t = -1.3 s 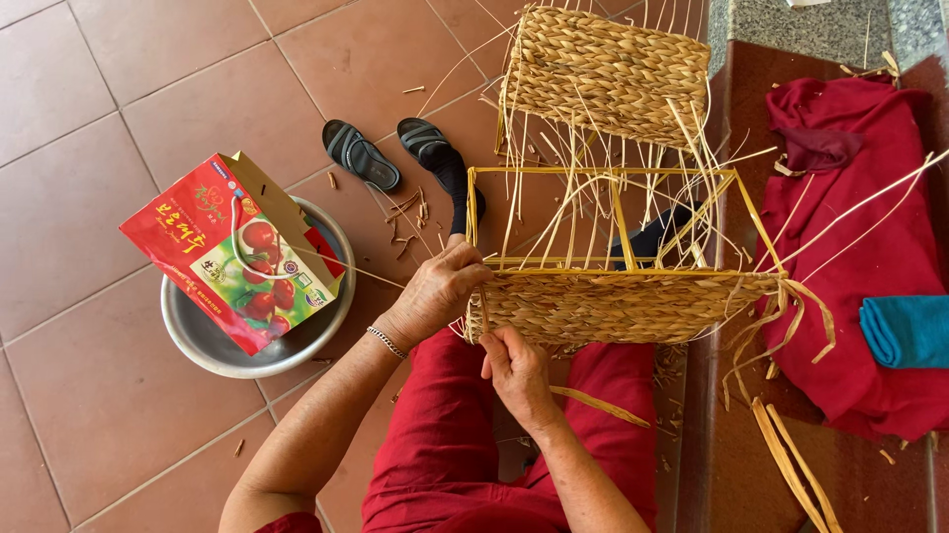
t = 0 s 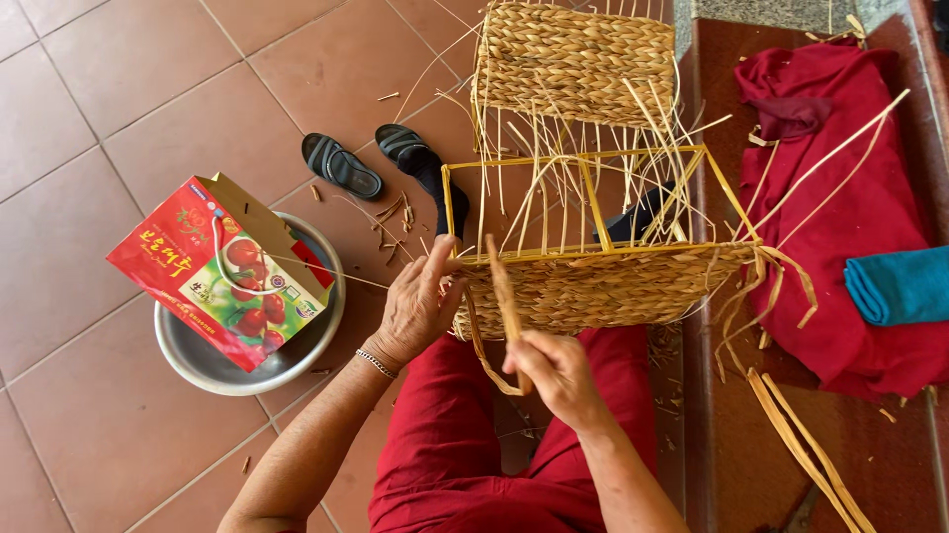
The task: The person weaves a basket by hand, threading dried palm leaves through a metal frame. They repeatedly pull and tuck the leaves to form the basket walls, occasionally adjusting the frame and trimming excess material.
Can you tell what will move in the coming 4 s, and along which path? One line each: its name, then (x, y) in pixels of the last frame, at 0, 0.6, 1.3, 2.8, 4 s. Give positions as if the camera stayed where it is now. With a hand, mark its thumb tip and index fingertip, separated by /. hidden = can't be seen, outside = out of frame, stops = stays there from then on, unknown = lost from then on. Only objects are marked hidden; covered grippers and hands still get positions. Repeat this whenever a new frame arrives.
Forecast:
dried palm leaf strip: (512, 326) (435, 319) (406, 313) (396, 276) (493, 310)
left hand: (459, 283)/(442, 236) (454, 249)/(463, 249) (464, 250)/(467, 244) (473, 259)/(480, 255) (467, 254)/(469, 247)
right hand: (520, 344)/(513, 367) (480, 279)/(477, 267) (475, 281)/(483, 281) (473, 282)/(476, 273) (511, 378)/(514, 382)

